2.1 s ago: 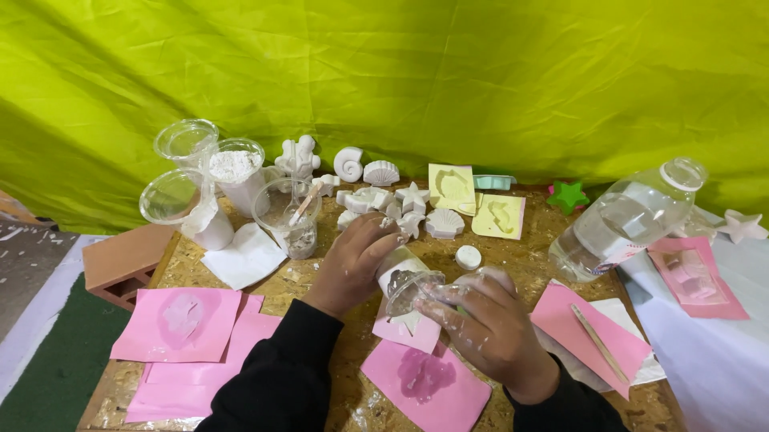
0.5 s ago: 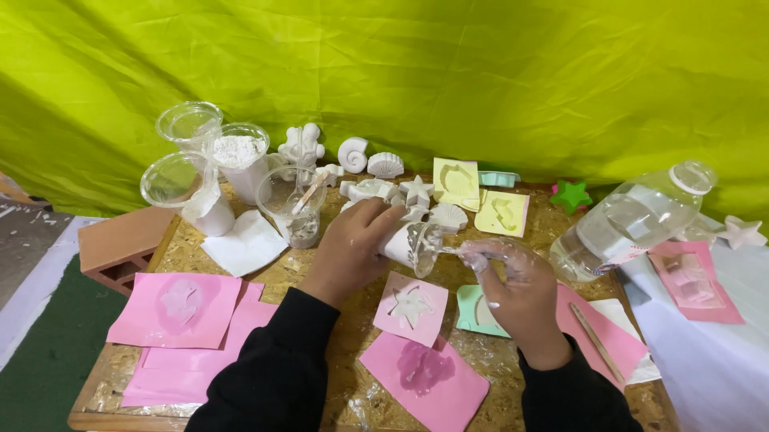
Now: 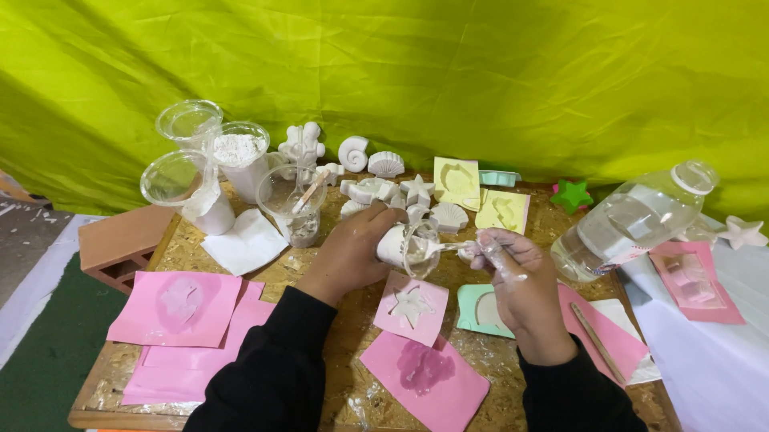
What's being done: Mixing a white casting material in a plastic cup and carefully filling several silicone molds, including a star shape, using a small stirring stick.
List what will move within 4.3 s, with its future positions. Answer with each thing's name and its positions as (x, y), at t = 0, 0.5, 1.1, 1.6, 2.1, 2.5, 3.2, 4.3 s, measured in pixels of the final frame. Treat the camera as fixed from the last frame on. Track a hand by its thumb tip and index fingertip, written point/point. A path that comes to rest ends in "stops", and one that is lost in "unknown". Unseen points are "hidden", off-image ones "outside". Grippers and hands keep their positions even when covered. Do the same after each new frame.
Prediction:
small plastic cup of wet plaster: (408, 247) (412, 264) (421, 266) (401, 239) (378, 202) stops
plaster-coated spoon: (449, 246) (444, 273) (456, 266) (463, 256) (444, 278) (428, 295) (426, 298) (423, 300)
left hand: (385, 259)/(407, 217) (399, 252)/(410, 232) (407, 263)/(421, 237) (398, 252)/(399, 209) (388, 229)/(371, 190) (387, 227)/(371, 183) (387, 229)/(375, 190) (388, 232)/(375, 188)
right hand: (485, 239)/(482, 239) (446, 292)/(451, 284) (469, 270)/(464, 263) (507, 234)/(504, 234) (474, 267)/(473, 261) (457, 297)/(448, 286) (454, 316)/(438, 308) (447, 313)/(435, 304)

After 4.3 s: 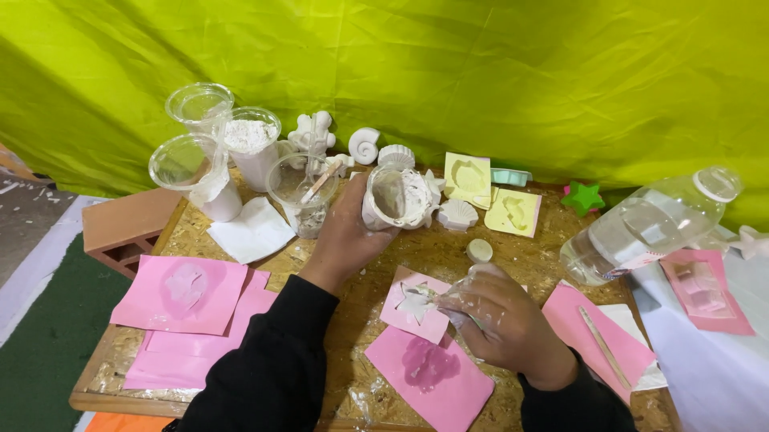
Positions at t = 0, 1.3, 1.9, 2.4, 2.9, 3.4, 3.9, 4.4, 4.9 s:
small plastic cup of wet plaster: (393, 199) (398, 206) (403, 219) (404, 222) (403, 226) (421, 253) (440, 282) (441, 273) (436, 281)
plaster-coated spoon: (433, 298) (436, 295) (438, 297) (442, 298) (458, 284) (505, 270) (461, 297) (450, 294) (460, 285)
left hand: (398, 228)/(388, 182) (396, 231)/(389, 181) (405, 228)/(397, 195) (403, 224)/(398, 197) (403, 222)/(399, 200) (424, 242)/(421, 225) (430, 279)/(441, 248) (437, 250)/(433, 239) (423, 245)/(432, 239)
right hand: (457, 312)/(445, 302) (469, 310)/(456, 305) (473, 306)/(462, 306) (476, 307)/(461, 306) (499, 292)/(490, 289) (580, 294)/(582, 291) (486, 328)/(465, 324) (471, 312)/(447, 304) (489, 296)/(474, 291)

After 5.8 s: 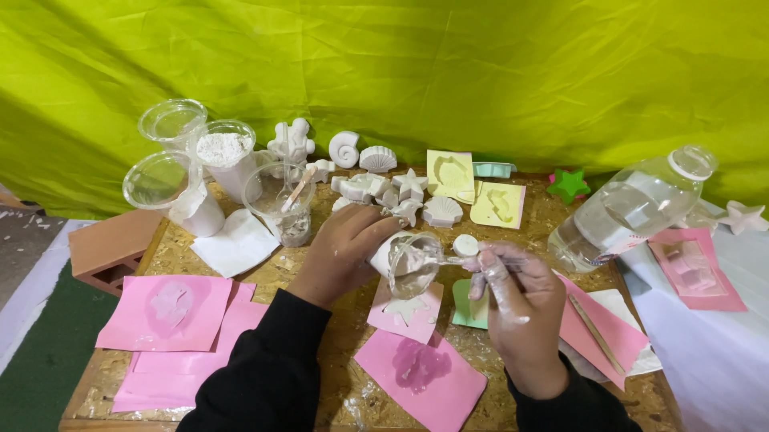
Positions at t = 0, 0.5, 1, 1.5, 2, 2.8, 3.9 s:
small plastic cup of wet plaster: (406, 263) (362, 205) (354, 203) (360, 201) (365, 203) (331, 211) (303, 285)
plaster-coated spoon: (445, 260) (443, 271) (420, 288) (414, 302) (423, 291) (425, 285) (421, 302)
plaster-smeared wooden stirring stick: (298, 190) (298, 190) (298, 190) (298, 190) (298, 190) hidden (308, 176)
left hand: (382, 232)/(395, 224) (376, 232)/(338, 181) (387, 230)/(334, 177) (391, 225)/(351, 186) (393, 227)/(357, 190) (368, 242)/(327, 182) (299, 191)/(300, 162)
right hand: (487, 264)/(485, 250) (502, 264)/(502, 256) (452, 308)/(432, 303) (450, 312)/(429, 302) (449, 286)/(438, 268) (457, 266)/(456, 229) (449, 281)/(443, 257)

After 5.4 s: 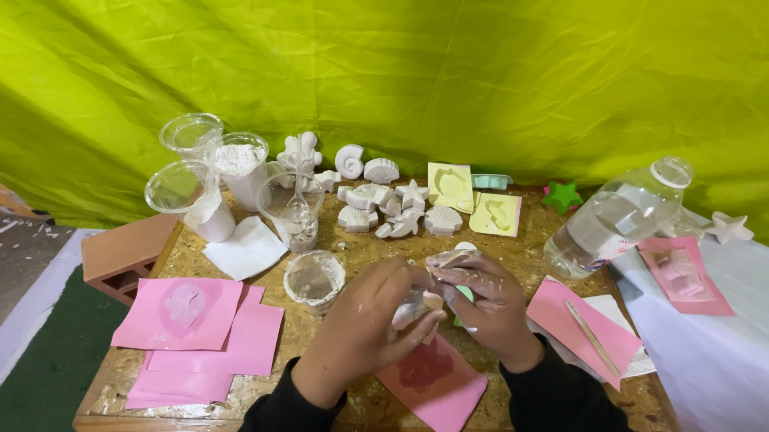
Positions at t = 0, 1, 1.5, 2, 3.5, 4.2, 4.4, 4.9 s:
plaster-coated spoon: (411, 310) (411, 279) (400, 297) (395, 293) (393, 292) (391, 289) (391, 286) (401, 294)
plaster-smeared wooden stirring stick: (449, 262) (471, 259) (431, 303) (424, 304) (421, 306) (422, 304) (461, 278) (441, 284)
left hand: (442, 312)/(429, 292) (412, 291)/(410, 280) (402, 290)/(403, 275) (395, 286)/(393, 273) (388, 284)/(383, 270) (380, 282)/(375, 267) (380, 284)/(375, 269) (389, 290)/(382, 277)
right hand: (441, 284)/(437, 272) (477, 267)/(500, 225) (465, 317)/(458, 314) (457, 311)/(443, 303) (464, 310)/(460, 304) (461, 305)/(461, 301) (498, 285)/(510, 277) (470, 290)/(488, 280)

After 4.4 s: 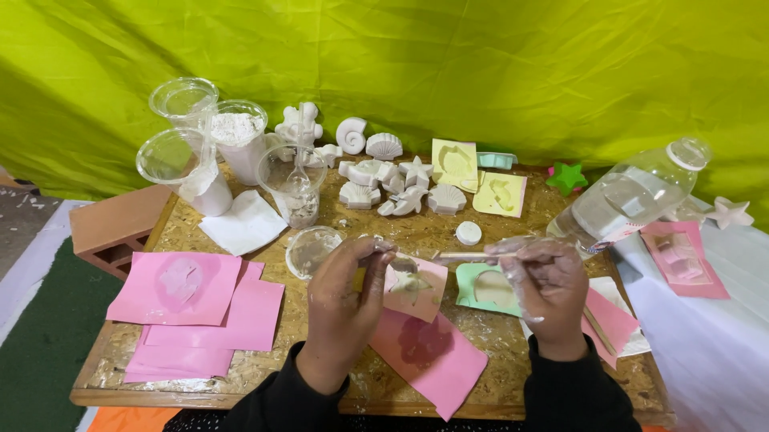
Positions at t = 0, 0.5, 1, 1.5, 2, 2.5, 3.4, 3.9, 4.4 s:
plaster-coated spoon: (399, 262) (410, 270) (401, 264) (279, 240) (290, 246) (303, 243) (294, 230) stops
plaster-smeared wooden stirring stick: (469, 256) (447, 261) (433, 273) (431, 280) (435, 279) (433, 272) (450, 255) (453, 205) (309, 171)
left hand: (388, 260)/(383, 245) (397, 266)/(391, 252) (382, 260)/(376, 250) (236, 237)/(228, 235) (265, 233)/(259, 226) (289, 230)/(285, 221) (399, 290)/(398, 258) (348, 279)/(281, 205) (328, 258)/(268, 198)
right hand: (505, 263)/(518, 255) (476, 268)/(494, 258) (452, 277)/(457, 266) (461, 287)/(458, 284) (464, 283)/(471, 282) (462, 278)/(472, 277) (479, 251)/(491, 250) (460, 200)/(467, 198) (355, 176)/(348, 145)

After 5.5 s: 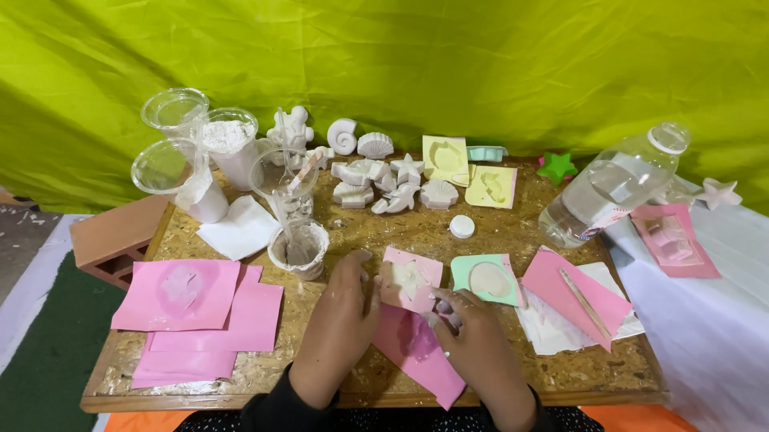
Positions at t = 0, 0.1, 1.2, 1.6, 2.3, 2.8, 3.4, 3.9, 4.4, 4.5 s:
pink silicone star mold: (410, 280) (410, 281) (427, 274) (430, 272) (407, 282) (402, 283) (399, 287) stops
left hand: (378, 290)/(370, 258) (376, 290)/(370, 259) (373, 295)/(380, 304) (366, 307)/(374, 306) (377, 287)/(369, 256) (378, 296)/(383, 274) (376, 302)/(379, 282) (373, 312)/(374, 283) stops
right hand: (427, 316)/(431, 290) (431, 317)/(432, 294) (335, 271)/(325, 262) (332, 267)/(326, 258) (440, 285)/(437, 260) (432, 296)/(435, 270) (432, 298)/(441, 257) (433, 305)/(425, 270) (430, 303)/(408, 292) (432, 301)/(411, 280)

